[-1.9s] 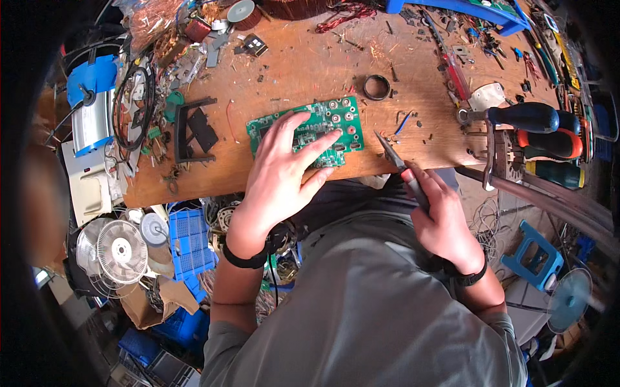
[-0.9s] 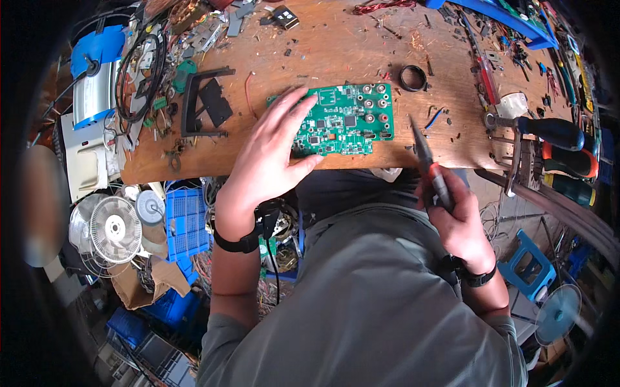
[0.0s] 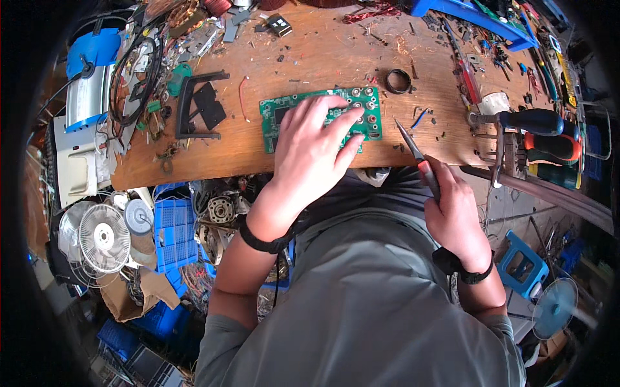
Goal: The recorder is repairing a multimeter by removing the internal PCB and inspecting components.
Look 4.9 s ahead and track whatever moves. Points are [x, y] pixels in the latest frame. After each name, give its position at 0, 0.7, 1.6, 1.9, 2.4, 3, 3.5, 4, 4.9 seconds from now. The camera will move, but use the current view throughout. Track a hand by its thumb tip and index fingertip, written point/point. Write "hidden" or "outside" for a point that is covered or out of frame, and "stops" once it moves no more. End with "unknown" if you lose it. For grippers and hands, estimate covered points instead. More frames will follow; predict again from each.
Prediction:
green circuit board with metal connectors: [321, 120] [323, 125] [322, 125] [320, 127] [320, 123] [376, 140] [335, 148] [345, 158] [398, 132]
red-handled needle-nose pliers: [422, 164] [409, 155] [410, 156] [408, 155] [442, 145] [443, 161] [457, 172] [468, 170] [453, 172]
left hand: [354, 138]/[359, 114] [338, 152]/[345, 101] [344, 152]/[346, 103] [344, 155]/[347, 109] [337, 159]/[344, 98] [375, 235]/[377, 116] [241, 105]/[369, 79] [245, 156]/[348, 87] [413, 230]/[405, 87]
right hand: [440, 198]/[426, 160] [430, 177]/[429, 139] [426, 187]/[426, 155] [424, 184]/[428, 162] [441, 179]/[442, 146] [450, 200]/[437, 161] [459, 204]/[452, 165] [468, 209]/[484, 134] [453, 197]/[458, 136]

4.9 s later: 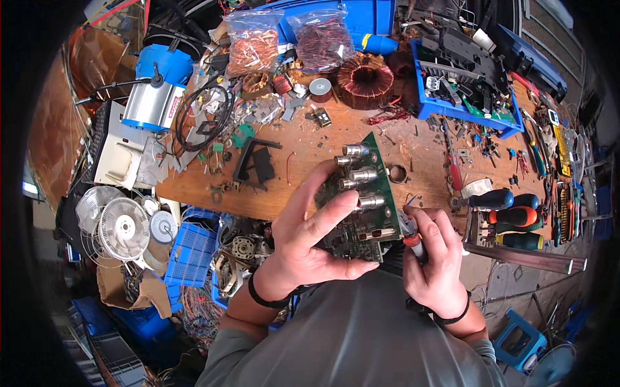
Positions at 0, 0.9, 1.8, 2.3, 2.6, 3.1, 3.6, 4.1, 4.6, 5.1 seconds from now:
green circuit board with metal connectors: [361, 203] [322, 202] [249, 292] [239, 305] [237, 306] [241, 307] [242, 299] [232, 292] [231, 295] hidden
red-handled needle-nose pliers: [410, 232] [426, 178] [406, 195] hidden hidden hidden hidden hidden [389, 202] [412, 182]
left hand: [374, 258]/[355, 187] [346, 233]/[305, 170] [215, 313]/[216, 315] [234, 309]/[234, 304] [233, 311]/[231, 305] [237, 311]/[234, 305] [239, 301]/[239, 301] [229, 296]/[230, 294] [209, 291]/[205, 288] [255, 246]/[253, 237]
right hand: [413, 250]/[410, 210] [426, 202]/[440, 176] [421, 180]/[425, 161] [425, 199]/[423, 180] [387, 221]/[383, 202] [270, 297]/[264, 290] [294, 282]/[289, 274] [314, 278]/[308, 269] [323, 261]/[322, 253] [417, 202]/[438, 187]

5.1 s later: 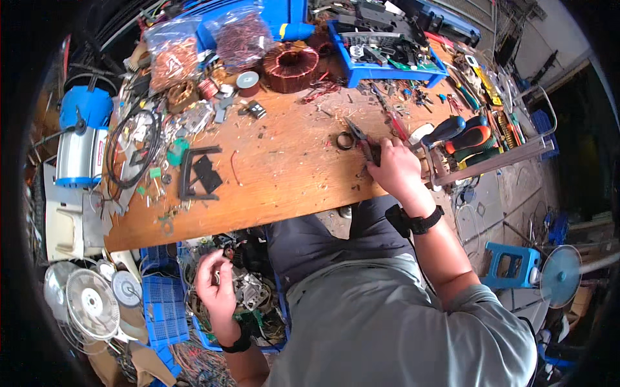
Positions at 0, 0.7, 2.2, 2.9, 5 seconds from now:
red-handled needle-nose pliers: [364, 141] [378, 139] stops
left hand: [226, 265]/[221, 255] [274, 205]/[274, 190] [262, 179]/[258, 161] [292, 134]/[305, 126] [264, 138]/[271, 136]
right hand: [371, 163]/[386, 144] [371, 159]/[379, 143] [349, 122]/[342, 111] [314, 149]/[313, 129] [352, 134]/[353, 127]

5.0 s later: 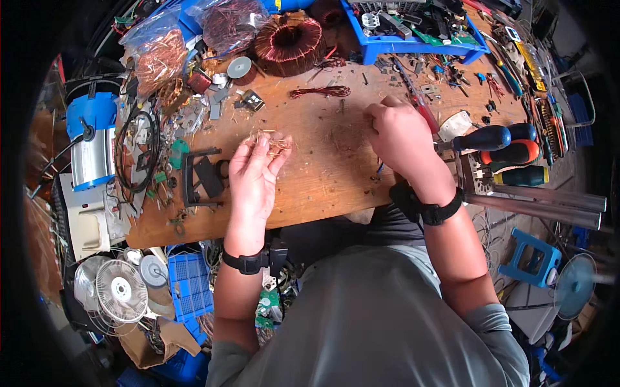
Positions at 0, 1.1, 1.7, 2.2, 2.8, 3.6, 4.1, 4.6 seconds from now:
black U-shaped plastic frame: [187, 179] [187, 179] [187, 179] [187, 179] [187, 179] [189, 171] [158, 207] [177, 248]
flat black plastic plate: [208, 176] [208, 176] [208, 176] [208, 176] [208, 176] [208, 176] [208, 176] [202, 188]
bundle of dark red copper wire: [321, 92] [306, 94] [325, 75] stops
bunch of copper wire scraps: [268, 144] [274, 133] [258, 107] [286, 113] stops
left hand: [261, 141]/[268, 137] [265, 127]/[272, 123] [252, 95]/[257, 90] [262, 108]/[256, 96] [280, 149]/[275, 134] [236, 192]/[196, 169] [162, 227]/[152, 214] [184, 293]/[174, 246]
right hand: [366, 126]/[368, 118] [320, 112]/[323, 108] [384, 76]/[385, 74] [372, 97]/[371, 95] [338, 91]/[346, 83] [258, 173]/[249, 153] [226, 176]/[223, 146] [212, 181]/[202, 165]

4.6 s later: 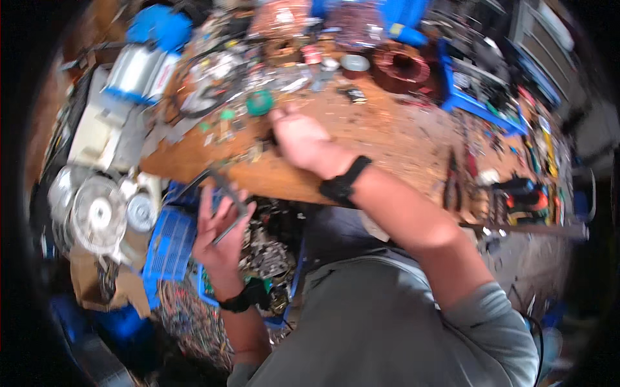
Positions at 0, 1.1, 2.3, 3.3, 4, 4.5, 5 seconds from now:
black plastic ring: hidden [226, 256] [265, 218] [478, 277] hidden hidden hidden
black U-shaped plastic frame: [223, 184] [228, 223] [282, 179] [487, 266] [566, 345] outside outside
flat black plastic plate: [275, 141] [242, 242] [293, 213] hidden hidden outside outside
left hand: [210, 233]/[214, 183] [224, 231]/[231, 222] [266, 186]/[275, 175] [478, 277]/[470, 273] [563, 345]/[562, 342] [535, 386]/[536, 385] [549, 376]/[545, 377]
right hand: [286, 141]/[282, 122] [322, 140]/[321, 139] [420, 224]/[426, 216] [488, 281]/[476, 272] [569, 344]/[563, 332] [538, 385]/[534, 382] outside

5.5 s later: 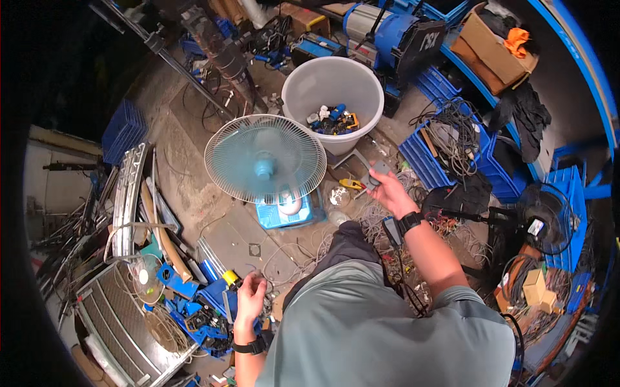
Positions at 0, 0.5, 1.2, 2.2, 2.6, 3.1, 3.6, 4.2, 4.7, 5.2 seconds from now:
left hand: [264, 283]/[259, 273] [270, 305]/[266, 301] [365, 354]/[366, 352] [394, 356]/[393, 355] [391, 376]/[389, 374] outside outside outside outside outside
right hand: [371, 170]/[371, 165] [358, 114]/[358, 117] [309, 213]/[309, 211] [246, 384]/[237, 383] [246, 386]/[244, 382] outside outside outside outside outside

